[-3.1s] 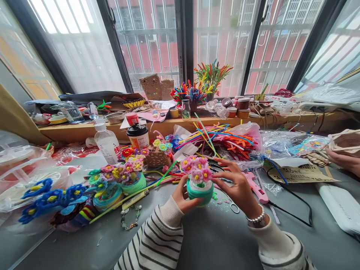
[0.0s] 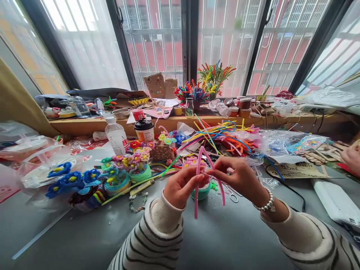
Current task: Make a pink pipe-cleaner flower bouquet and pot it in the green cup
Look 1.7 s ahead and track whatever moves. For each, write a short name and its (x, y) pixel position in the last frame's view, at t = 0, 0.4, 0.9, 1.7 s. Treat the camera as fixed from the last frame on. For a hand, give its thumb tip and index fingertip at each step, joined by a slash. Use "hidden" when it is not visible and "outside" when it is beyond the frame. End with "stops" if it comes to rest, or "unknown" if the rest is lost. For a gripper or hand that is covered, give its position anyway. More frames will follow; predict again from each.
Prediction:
pink pipe cleaner: (202, 149) (194, 179) (189, 185) (167, 213)
left hand: (202, 175)/(205, 169) (171, 175)/(177, 171) (160, 179)/(165, 175) (212, 219)/(215, 210)
right hand: (210, 173)/(215, 176) (219, 188)/(222, 200) (221, 199)/(226, 210) (216, 212)/(216, 222)

